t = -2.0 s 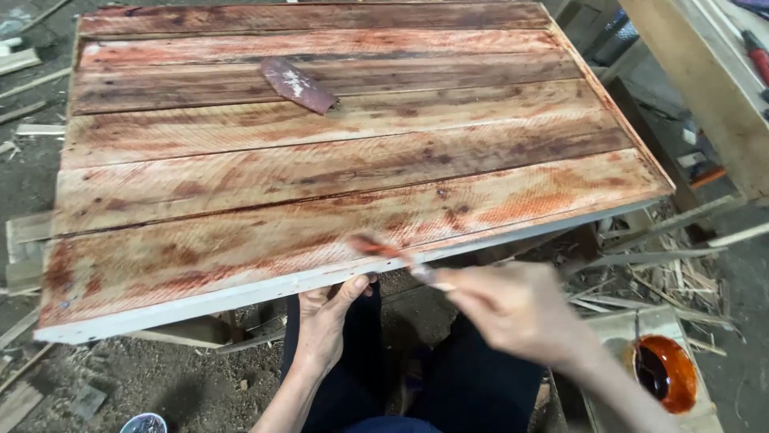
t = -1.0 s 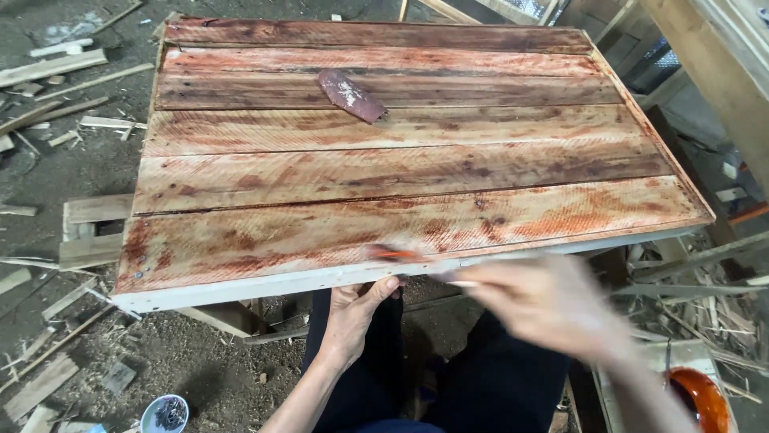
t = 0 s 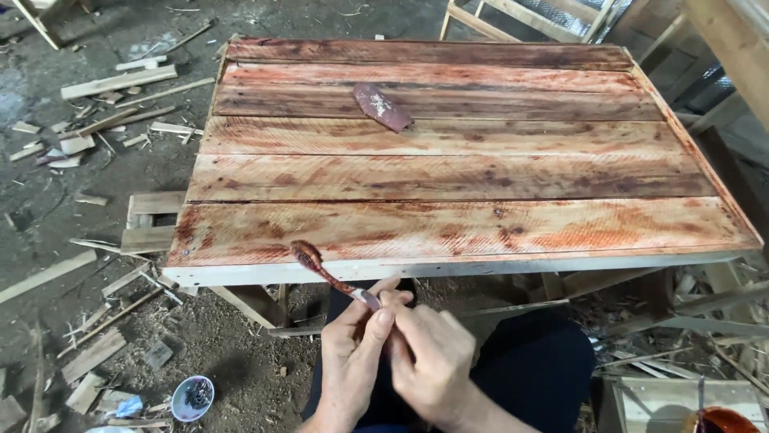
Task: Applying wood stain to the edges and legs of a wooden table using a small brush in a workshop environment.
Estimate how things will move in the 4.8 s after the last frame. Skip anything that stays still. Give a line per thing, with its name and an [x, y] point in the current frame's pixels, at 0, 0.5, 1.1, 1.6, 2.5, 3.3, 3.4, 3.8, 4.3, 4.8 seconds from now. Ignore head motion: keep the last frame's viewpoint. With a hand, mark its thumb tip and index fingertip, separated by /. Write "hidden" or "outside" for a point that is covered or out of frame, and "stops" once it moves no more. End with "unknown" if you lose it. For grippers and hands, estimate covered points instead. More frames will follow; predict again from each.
stained toothbrush: [353, 292] [291, 224] [342, 251] [335, 253] [262, 275] [375, 335] [374, 332] [440, 322] [371, 285] [466, 274]
left hand: [390, 312]/[400, 289] [269, 243]/[270, 224] [309, 279]/[331, 261] [287, 293]/[329, 245] [234, 298]/[238, 306] [370, 351]/[365, 335] [381, 345]/[384, 331] [337, 337]/[340, 321] [254, 283]/[259, 282] [243, 290]/[252, 284]
right hand: [391, 321]/[386, 298] [464, 339]/[455, 312] [451, 344]/[439, 324] [443, 348]/[432, 328] [518, 270]/[497, 282] [394, 362]/[382, 323] [393, 377]/[375, 330] [457, 332]/[447, 326] [387, 287]/[380, 294] [469, 288]/[462, 289]

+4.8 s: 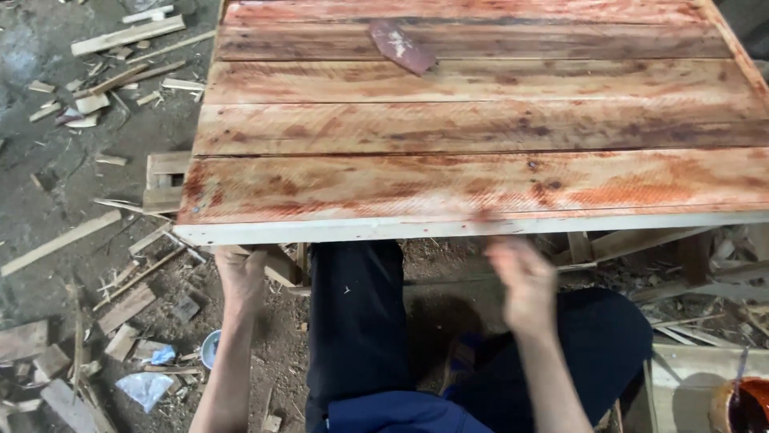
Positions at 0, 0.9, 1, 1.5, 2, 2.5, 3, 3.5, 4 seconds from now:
stained toothbrush: [495, 236] [502, 243] [473, 243] [459, 253] [596, 234] [710, 220] [749, 219] [701, 222] [713, 227]
left hand: [265, 251]/[274, 244] [329, 266]/[303, 241] [347, 254]/[339, 232] [330, 246]/[338, 233] [317, 243]/[325, 233] [320, 239]/[324, 224] [322, 238]/[331, 230] [322, 235]/[328, 226] [320, 238]/[323, 224]
right hand: [499, 250]/[491, 251] [503, 251]/[491, 257] [478, 258]/[472, 253] [465, 257]/[455, 258] [584, 238]/[571, 238] [678, 222]/[654, 208] [719, 224]/[688, 234] [663, 222]/[633, 226] [690, 231]/[660, 234]

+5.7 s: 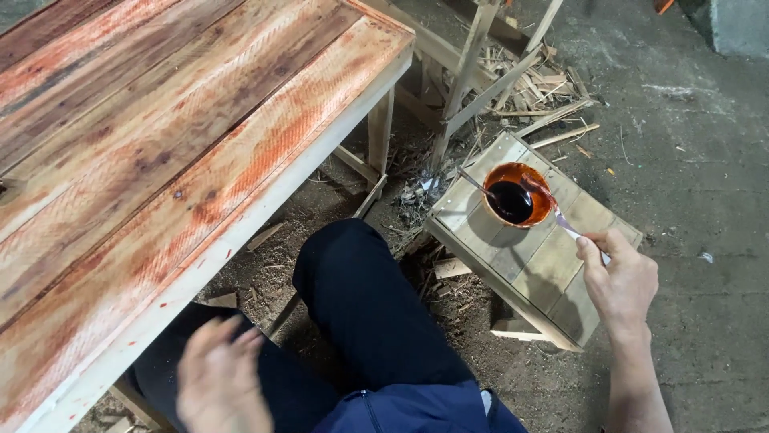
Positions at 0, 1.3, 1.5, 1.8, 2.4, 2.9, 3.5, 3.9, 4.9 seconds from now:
stained toothbrush: [561, 220] [569, 233] [569, 233] [559, 234] [556, 232] [562, 231] [574, 239] [566, 237] [570, 243]
metal spoon: [479, 188] [500, 199] [491, 185] [477, 186] [473, 185] [474, 186] [471, 192] [471, 189] [477, 193]
left hand: [226, 351]/[216, 328] [492, 202]/[509, 191] [481, 187]/[487, 180] [460, 182]/[466, 175] [460, 177]/[464, 173] [463, 177]/[465, 176] [466, 189]/[468, 182] [464, 201]/[456, 180] [288, 210]/[279, 200]
right hand: [586, 239]/[584, 242] [585, 253]/[587, 251] [585, 254]/[587, 251] [577, 253]/[578, 252] [572, 249]/[573, 246] [577, 249]/[580, 244] [599, 248]/[572, 255] [592, 249]/[565, 257] [591, 251]/[567, 257]

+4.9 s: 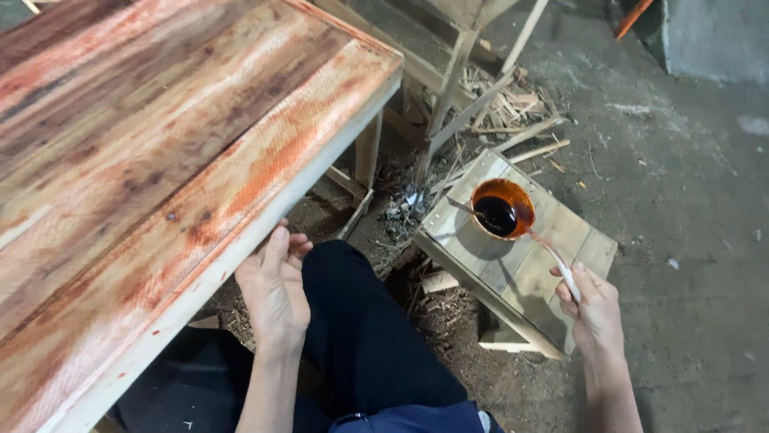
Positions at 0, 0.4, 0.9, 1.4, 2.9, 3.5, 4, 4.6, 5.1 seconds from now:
stained toothbrush: [555, 255] [418, 207] [350, 170] [348, 160] [357, 155] [388, 136] [379, 147] [392, 117] [358, 160]
left hand: [284, 229]/[275, 220] [255, 251]/[243, 233] [247, 260]/[234, 243] [245, 262]/[224, 247] [208, 301]/[212, 286] [205, 307]/[221, 305] [209, 304]/[220, 303] [206, 302]/[207, 290] [206, 300]/[212, 291]
right hand: [576, 262]/[553, 268] [410, 230]/[405, 225] [345, 189]/[342, 185] [348, 179]/[339, 180] [351, 175]/[338, 179] [383, 149]/[371, 141] [369, 166]/[357, 158] [384, 142]/[375, 136] [367, 179]/[358, 170]

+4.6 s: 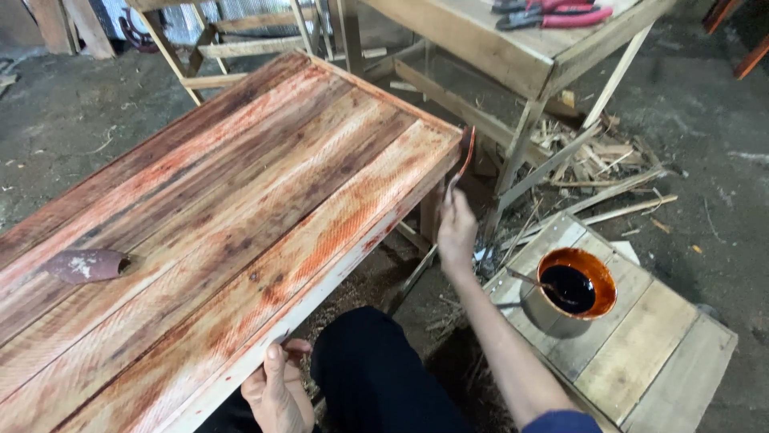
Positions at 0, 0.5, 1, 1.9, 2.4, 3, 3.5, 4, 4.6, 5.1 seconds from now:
stained toothbrush: [455, 178] [421, 218] [444, 207] [425, 220] [452, 191] [449, 204] [428, 211] [379, 254] [385, 245] [385, 255]
right hand: [447, 201]/[438, 196] [428, 236]/[419, 228] [431, 236]/[421, 229] [420, 238]/[416, 228] [443, 212]/[432, 207] [438, 222]/[429, 216] [417, 241]/[406, 234] [389, 272]/[372, 268] [388, 265]/[382, 275] [388, 267]/[380, 267]

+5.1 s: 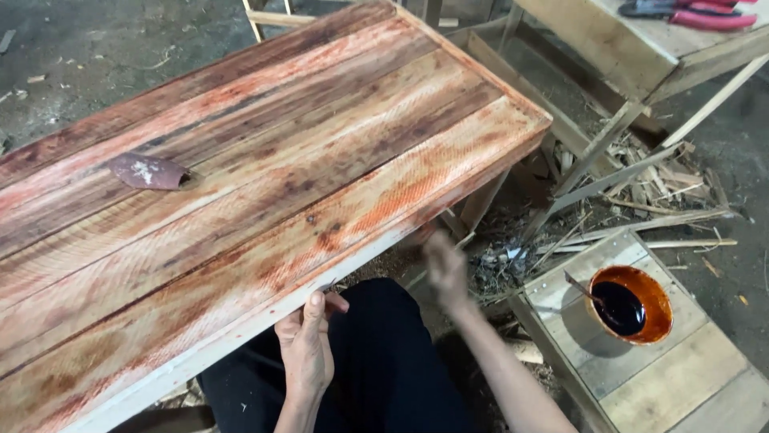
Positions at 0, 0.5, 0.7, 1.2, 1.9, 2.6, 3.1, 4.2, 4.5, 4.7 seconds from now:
stained toothbrush: [429, 233] [431, 234] [409, 254] [465, 216] [439, 226] [366, 274] [438, 236] [407, 257] [401, 259] [447, 228]
left hand: [318, 293]/[325, 294] [319, 292]/[325, 280] [319, 293]/[326, 284] [300, 315]/[311, 308] [289, 324]/[301, 319] [295, 327]/[304, 329] [297, 328]/[308, 325] [296, 333]/[309, 324] [293, 332]/[303, 321] [288, 326]/[303, 323]
right hand: [430, 246]/[421, 244] [427, 254]/[420, 252] [419, 265]/[407, 256] [445, 235]/[438, 227] [420, 251]/[412, 248] [376, 278]/[377, 283] [420, 258]/[408, 255] [406, 265]/[398, 271] [406, 266]/[395, 262] [441, 239]/[427, 237]

